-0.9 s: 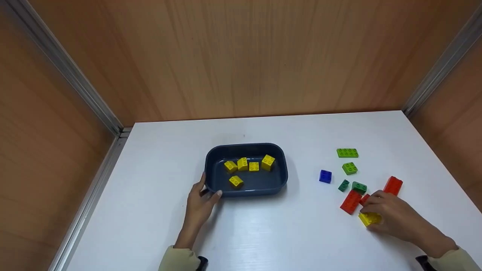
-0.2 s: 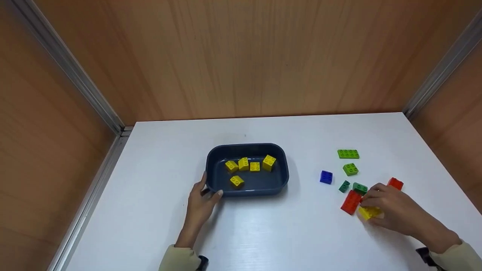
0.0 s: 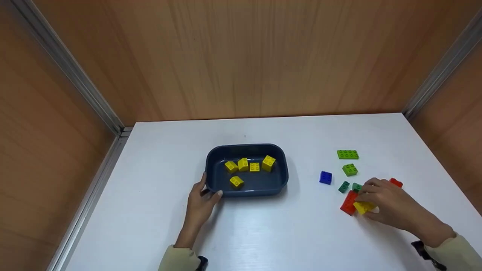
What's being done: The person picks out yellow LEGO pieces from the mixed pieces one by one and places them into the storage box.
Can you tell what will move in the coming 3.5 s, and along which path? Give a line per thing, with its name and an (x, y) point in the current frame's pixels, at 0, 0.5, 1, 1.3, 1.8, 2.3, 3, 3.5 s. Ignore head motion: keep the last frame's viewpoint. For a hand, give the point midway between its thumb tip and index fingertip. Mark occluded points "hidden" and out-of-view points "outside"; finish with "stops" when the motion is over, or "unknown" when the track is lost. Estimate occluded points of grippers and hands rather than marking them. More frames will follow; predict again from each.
yellow rectangular LEGO brick: (364, 207) (340, 190) (323, 180) (314, 175) (297, 169) (283, 169) (269, 168) (263, 170)
right hand: (356, 211) (333, 193) (318, 183) (308, 178) (292, 171) (278, 169) (266, 169) (258, 168)

